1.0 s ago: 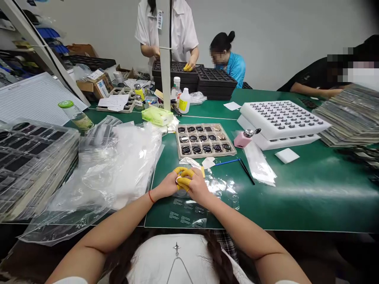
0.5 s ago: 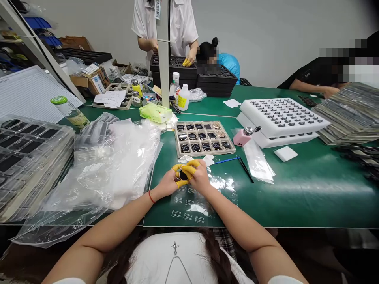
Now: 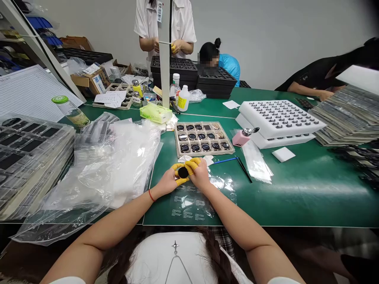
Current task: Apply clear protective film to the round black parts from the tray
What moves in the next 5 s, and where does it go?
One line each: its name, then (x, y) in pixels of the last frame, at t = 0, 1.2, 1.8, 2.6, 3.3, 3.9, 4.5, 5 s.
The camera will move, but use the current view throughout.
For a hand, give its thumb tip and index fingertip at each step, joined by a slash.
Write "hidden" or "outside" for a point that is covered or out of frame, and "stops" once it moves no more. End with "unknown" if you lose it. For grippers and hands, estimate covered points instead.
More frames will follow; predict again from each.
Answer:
round black part: (183, 172) (173, 162) (179, 168) (181, 171) stops
clear protective film sheet: (189, 207) (183, 183) (186, 192) stops
left hand: (188, 181)/(185, 167) (178, 170)/(174, 157) (185, 175)/(182, 162) (187, 179)/(185, 166) stops
right hand: (187, 165)/(184, 164) (198, 165)/(196, 159) (192, 161)/(193, 163) (185, 166)/(185, 169) stops

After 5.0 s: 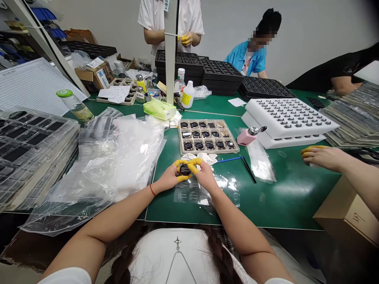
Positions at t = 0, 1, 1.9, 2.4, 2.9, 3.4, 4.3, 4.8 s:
round black part: (185, 170) (184, 168) (183, 168) (184, 168) (182, 166) (173, 158) (212, 124) (212, 124)
left hand: (190, 177)/(189, 164) (190, 176)/(188, 163) (188, 176)/(188, 163) (188, 176)/(188, 163) (187, 175)/(185, 162) (181, 165)/(176, 152) (179, 160)/(178, 152) (181, 160)/(180, 154)
right hand: (189, 165)/(189, 167) (203, 169)/(203, 164) (187, 170)/(184, 168) (192, 167)/(185, 165) (210, 165)/(208, 159) (216, 162)/(211, 160) (216, 115)/(217, 113) (219, 123)/(223, 121)

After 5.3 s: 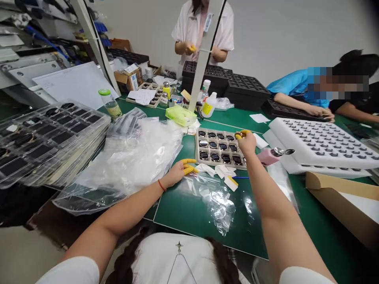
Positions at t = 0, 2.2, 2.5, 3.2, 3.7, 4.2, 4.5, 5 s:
round black part: (239, 136) (186, 161) (189, 167) (198, 176) (200, 177) (196, 171) (199, 175) (199, 178)
small white wiping cloth: (205, 169) (205, 169) (205, 169) (190, 180) (202, 166) stops
clear protective film sheet: (198, 189) (189, 194) (189, 203) (200, 206) (200, 206) (206, 192) (212, 193) (212, 193)
left hand: (195, 168)/(196, 162) (187, 166)/(190, 156) (189, 176)/(194, 164) (202, 190)/(204, 176) (202, 186)/(201, 173) (199, 179)/(197, 166) (202, 184)/(201, 171) (202, 187)/(203, 173)

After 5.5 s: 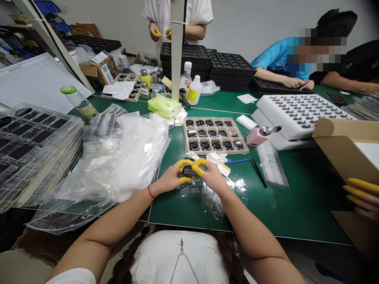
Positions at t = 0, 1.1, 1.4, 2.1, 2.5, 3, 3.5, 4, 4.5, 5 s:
right hand: (194, 168)/(193, 170) (208, 160)/(206, 158) (224, 172)/(226, 167) (196, 167)/(192, 167) (197, 177)/(187, 177) (200, 177)/(194, 175) (197, 181)/(191, 178) (195, 177)/(190, 175) (194, 165)/(190, 165) (212, 166)/(211, 163)

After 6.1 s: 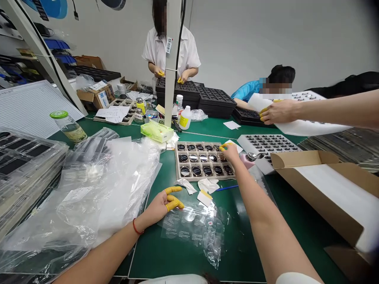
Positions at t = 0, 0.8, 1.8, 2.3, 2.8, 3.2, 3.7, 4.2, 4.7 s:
round black part: (223, 158) (223, 158) (176, 207) (174, 200) (177, 199) (178, 201) (168, 190) (175, 199) (177, 204)
small white wiping cloth: (187, 185) (187, 185) (187, 185) (180, 188) (168, 205) (178, 185) (189, 184) stops
left hand: (181, 200)/(182, 189) (182, 202)/(182, 192) (183, 219)/(186, 199) (180, 210)/(180, 192) (181, 210)/(183, 194) (183, 210)/(181, 192) (175, 196)/(170, 183) (180, 207)/(180, 190) (183, 214)/(183, 195)
right hand: (222, 149)/(220, 147) (223, 156)/(224, 153) (197, 199)/(194, 196) (184, 193)/(182, 194) (177, 208)/(171, 208) (183, 192)/(179, 192) (199, 189)/(196, 185) (186, 198)/(185, 199) (182, 197)/(183, 200)

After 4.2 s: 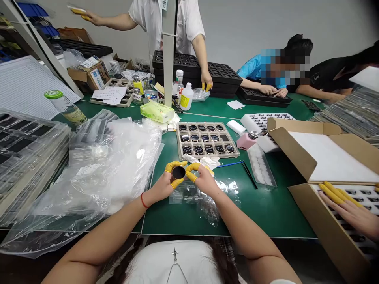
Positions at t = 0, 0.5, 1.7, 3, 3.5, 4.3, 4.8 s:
right hand: (188, 171)/(187, 173) (184, 170)/(186, 173) (186, 171)/(186, 174) (197, 169)/(196, 166) unknown

